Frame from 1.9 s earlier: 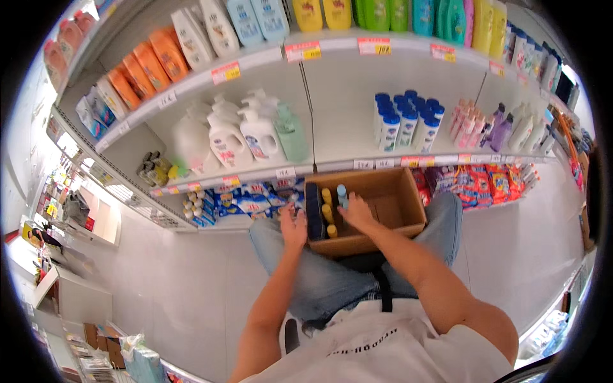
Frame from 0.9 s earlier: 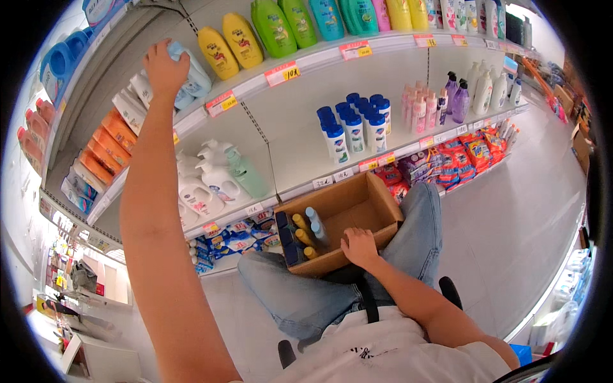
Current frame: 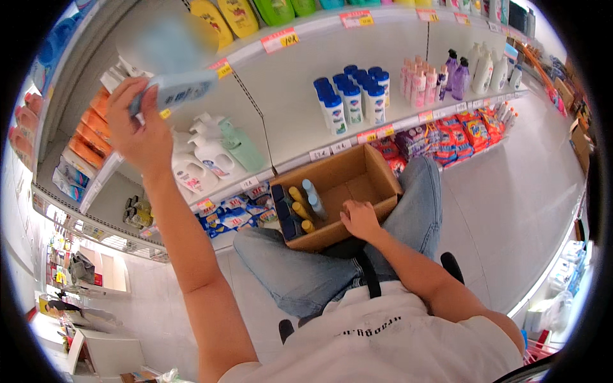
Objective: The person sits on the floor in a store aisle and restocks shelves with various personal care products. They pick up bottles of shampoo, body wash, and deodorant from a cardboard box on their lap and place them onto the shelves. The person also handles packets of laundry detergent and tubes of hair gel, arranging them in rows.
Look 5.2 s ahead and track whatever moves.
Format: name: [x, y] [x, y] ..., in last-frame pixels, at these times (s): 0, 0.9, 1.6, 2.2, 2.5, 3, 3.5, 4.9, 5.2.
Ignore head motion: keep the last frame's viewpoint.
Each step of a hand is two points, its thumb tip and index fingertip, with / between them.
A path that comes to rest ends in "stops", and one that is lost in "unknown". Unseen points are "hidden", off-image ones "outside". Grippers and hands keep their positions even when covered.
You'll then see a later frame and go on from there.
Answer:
light blue bottle: [178, 91] [328, 209] [324, 211] [320, 212] [319, 212] [323, 216] [320, 212] [319, 218] [319, 218]
left hand: [154, 87]/[144, 83] [283, 219]/[273, 216] [289, 222]/[284, 222] [288, 224]/[283, 224] [287, 223]/[283, 223] [288, 225]/[285, 225] [286, 223]/[283, 223] [263, 8]/outside outside
right hand: [343, 214]/[346, 206] [325, 218]/[331, 207] [321, 221]/[332, 211] [316, 223]/[330, 214] [316, 222]/[329, 213] [320, 210]/[336, 213] [316, 219]/[329, 213] [343, 206]/[351, 206] [341, 211]/[349, 213]

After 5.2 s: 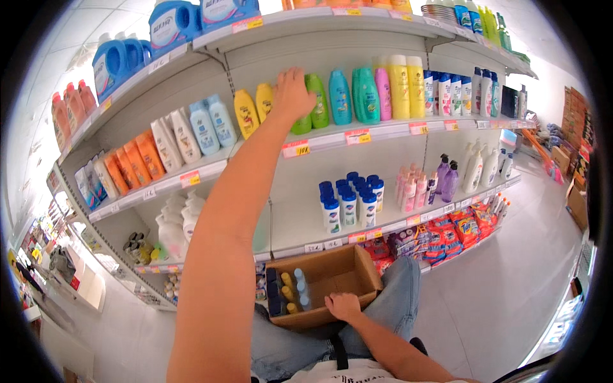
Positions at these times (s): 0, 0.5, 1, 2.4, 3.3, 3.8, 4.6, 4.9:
green shampoo bottle: [302, 117] [301, 104] [310, 277] [268, 290] [294, 308] [297, 309] [319, 284] [316, 286]
green shampoo bottle: [319, 101] [319, 101] [319, 101] [322, 214] [314, 273] stops
left hand: [308, 91]/[299, 71] [317, 107]/[300, 87] [297, 266]/[292, 260] [258, 278]/[250, 274] [280, 291]/[288, 288] [283, 292]/[294, 289] [289, 301]/[289, 296] [293, 305]/[293, 302]
right hand: [327, 299]/[334, 302] [328, 298]/[335, 301] [344, 205]/[346, 209] [329, 212]/[340, 193] [311, 274]/[319, 268] [301, 275]/[311, 284] [320, 274]/[329, 267] [313, 286]/[320, 277]

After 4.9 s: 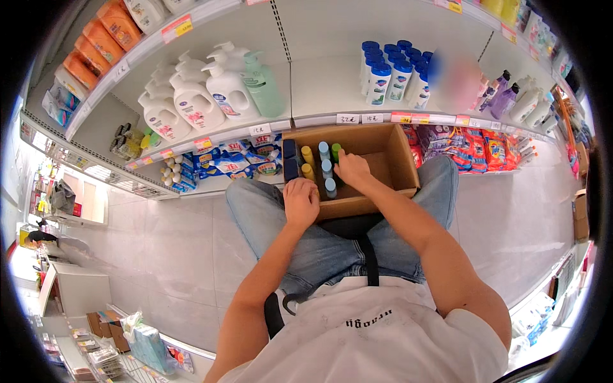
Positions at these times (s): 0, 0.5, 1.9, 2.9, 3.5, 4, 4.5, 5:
green shampoo bottle: outside outside hidden [342, 185] stops
left hand: [313, 191]/[314, 187] [313, 190]/[313, 189] [314, 192]/[313, 184] [314, 195]/[314, 190] [316, 194]/[316, 190] [315, 194]/[316, 190] [303, 191]/[293, 178] [304, 191]/[292, 177]
right hand: [336, 166]/[343, 156] [350, 145]/[358, 153] unknown

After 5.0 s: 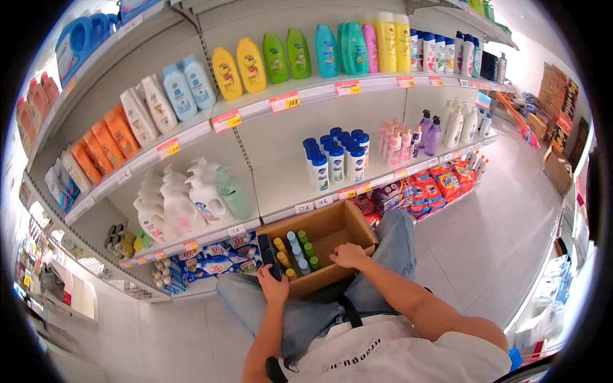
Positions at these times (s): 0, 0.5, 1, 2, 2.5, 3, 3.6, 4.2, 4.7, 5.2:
white bottle with blue cap: [336, 165] [336, 165] [336, 165] [336, 165] [334, 166] [319, 182] [315, 236] stops
white bottle with blue cap: [356, 165] [356, 165] [356, 165] [356, 165] [356, 165] [356, 165] [356, 165] [356, 165] [351, 161] [343, 178]
right hand: [332, 256]/[338, 255] [335, 255]/[339, 254] [346, 128]/[350, 128] [323, 141]/[327, 138] [325, 177]/[321, 157] [316, 187]/[320, 172] [313, 239]/[318, 229] [319, 207]/[323, 199] [357, 167]/[359, 149] [342, 177]/[350, 165]

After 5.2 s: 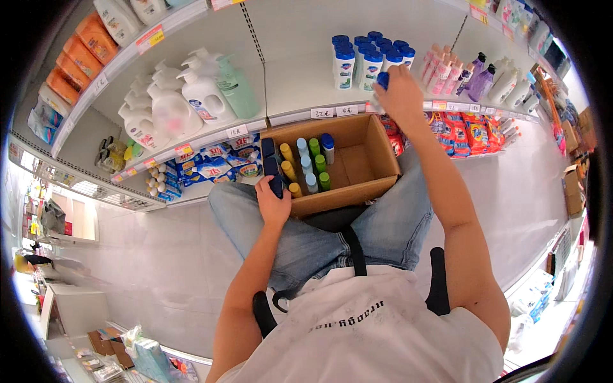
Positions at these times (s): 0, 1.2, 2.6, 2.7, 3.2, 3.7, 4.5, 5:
white bottle with blue cap: [382, 88] [334, 163] stops
white bottle with blue cap: [370, 71] [371, 70] [338, 180] stops
white bottle with blue cap: [344, 70] [344, 70] [344, 70] [344, 70] [344, 67] [345, 103] [337, 139] [335, 138]
right hand: [378, 87]/[391, 76] [375, 71]/[375, 54] [334, 186]/[344, 171] [334, 179]/[345, 167] [348, 71]/[345, 47] [348, 101]/[362, 89] [334, 146]/[342, 137] [334, 144]/[341, 132]

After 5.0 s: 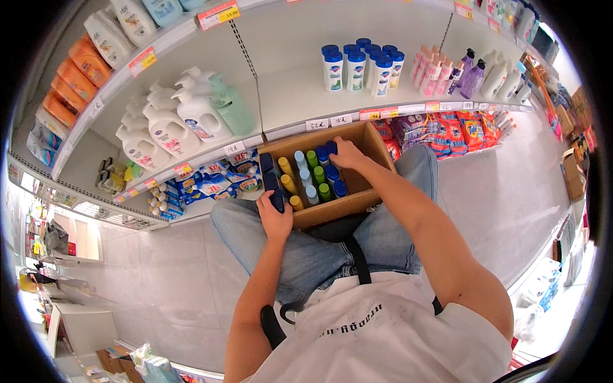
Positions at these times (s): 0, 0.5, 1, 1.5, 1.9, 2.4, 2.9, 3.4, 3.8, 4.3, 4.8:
white bottle with blue cap: [381, 77] [381, 77] [381, 77] [381, 77] [381, 77] [381, 77] [378, 78] [374, 102] [348, 166] [339, 167] [341, 165]
right hand: [330, 154]/[337, 142] [327, 149]/[340, 141] [330, 154]/[338, 145] [330, 153]/[339, 145] [332, 147]/[337, 146] [339, 127]/[339, 121] [377, 73]/[385, 54] [369, 98]/[383, 86] [345, 163]/[355, 156] [339, 176]/[344, 165] [344, 176]/[342, 159]

